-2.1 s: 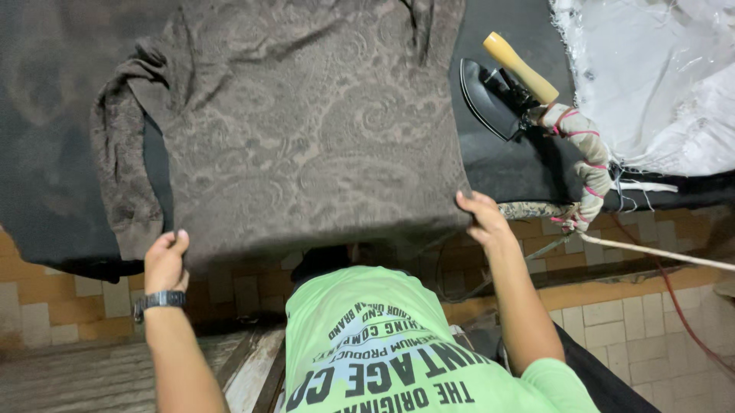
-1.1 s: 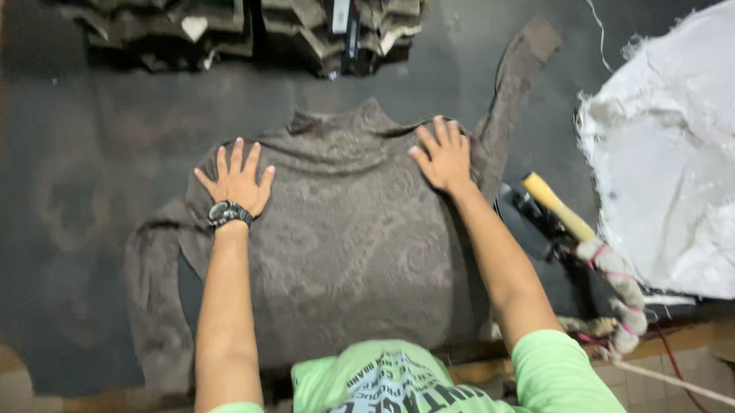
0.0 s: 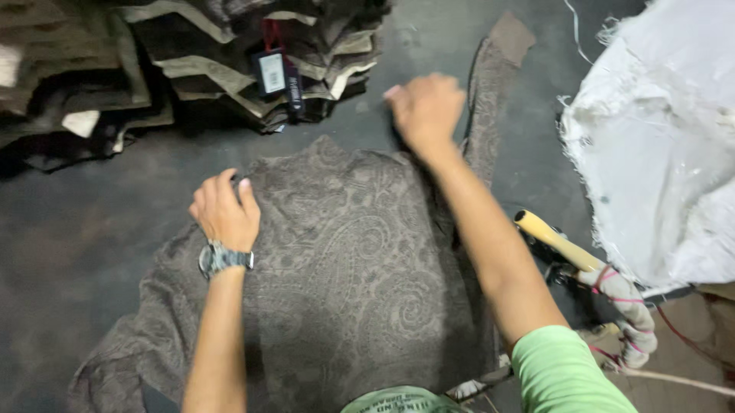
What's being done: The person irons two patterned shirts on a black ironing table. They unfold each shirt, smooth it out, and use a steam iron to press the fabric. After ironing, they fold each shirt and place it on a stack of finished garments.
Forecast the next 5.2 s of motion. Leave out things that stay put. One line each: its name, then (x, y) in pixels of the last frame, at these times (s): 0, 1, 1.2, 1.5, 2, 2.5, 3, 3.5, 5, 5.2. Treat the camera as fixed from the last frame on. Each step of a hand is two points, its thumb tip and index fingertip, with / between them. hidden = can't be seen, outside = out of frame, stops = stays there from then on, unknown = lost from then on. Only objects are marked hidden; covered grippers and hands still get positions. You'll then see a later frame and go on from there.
brown paisley long-sleeved shirt: (339, 281) (332, 286) (338, 284) (337, 275) (326, 268) (323, 273) (331, 267) (331, 276) stops
left hand: (248, 180)/(235, 172) (435, 172)/(424, 136) (182, 257)/(244, 239) (233, 299)/(193, 291) (220, 324)/(190, 330) (138, 313)/(122, 314) (157, 283)/(146, 286) (175, 290)/(157, 294) (313, 288)/(289, 250) (313, 286)/(291, 238)
right hand: (392, 103)/(416, 104) (577, 249)/(617, 247) (420, 322)/(408, 308) (433, 259)/(424, 254) (458, 148)/(452, 143) (446, 154)/(443, 147) (463, 272)/(448, 253) (410, 261)/(412, 232) (319, 241)/(320, 219) (300, 280)/(294, 259)

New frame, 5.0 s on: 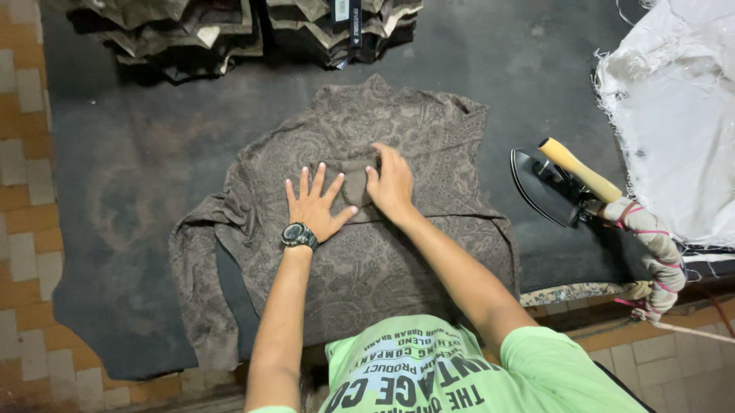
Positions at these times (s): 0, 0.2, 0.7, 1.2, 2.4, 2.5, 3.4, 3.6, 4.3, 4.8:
brown paisley long-sleeved shirt: (367, 206) (370, 205) (367, 208) (382, 213) (370, 207) (375, 207) (388, 200) (387, 200) (393, 199) (383, 211)
steam iron with wooden handle: (559, 184) (559, 184) (559, 184) (559, 184) (559, 184) (559, 184) (559, 184) (559, 184) (549, 175) (477, 183)
left hand: (355, 210)/(340, 174) (356, 210)/(343, 166) (246, 298)/(180, 297) (223, 281)/(228, 220) (246, 191)/(250, 184) (242, 186)/(243, 182) (355, 204)/(340, 179) (388, 178)/(384, 164) (395, 174)/(390, 163) (443, 131)/(421, 135)
right hand: (365, 171)/(368, 151) (345, 195)/(342, 174) (439, 234)/(446, 222) (423, 227)/(418, 216) (489, 225)/(500, 225) (532, 197)/(541, 201) (491, 163)/(499, 158) (402, 206)/(412, 198) (521, 174)/(544, 156) (473, 198)/(483, 190)

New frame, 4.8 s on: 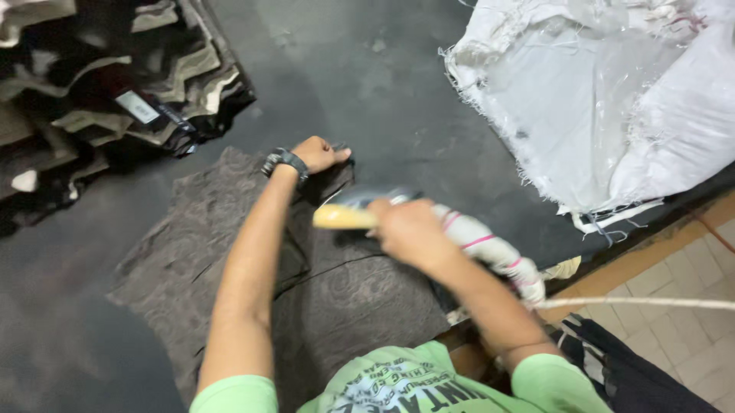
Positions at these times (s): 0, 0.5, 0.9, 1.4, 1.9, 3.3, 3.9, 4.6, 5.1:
brown paisley long-sleeved shirt: (293, 270) (301, 268) (312, 268) (312, 275) (314, 271) (329, 248) stops
steam iron with wooden handle: (373, 216) (337, 158) (340, 142) (284, 156) (265, 178) (183, 271) (220, 342) (421, 186) (531, 110)
left hand: (345, 153)/(326, 163) (341, 95)/(349, 83) (267, 153)/(264, 147) (213, 165)/(205, 167) (217, 177)/(207, 187) (197, 313)/(179, 319) (213, 386)/(194, 380) (222, 285)/(194, 267) (393, 224)/(374, 207)
right hand: (374, 232)/(382, 221) (334, 150)/(337, 148) (347, 138)/(350, 126) (301, 156)/(290, 131) (281, 166)/(280, 153) (193, 263)/(186, 257) (231, 339)/(222, 321) (427, 210)/(441, 166) (504, 176)/(529, 158)

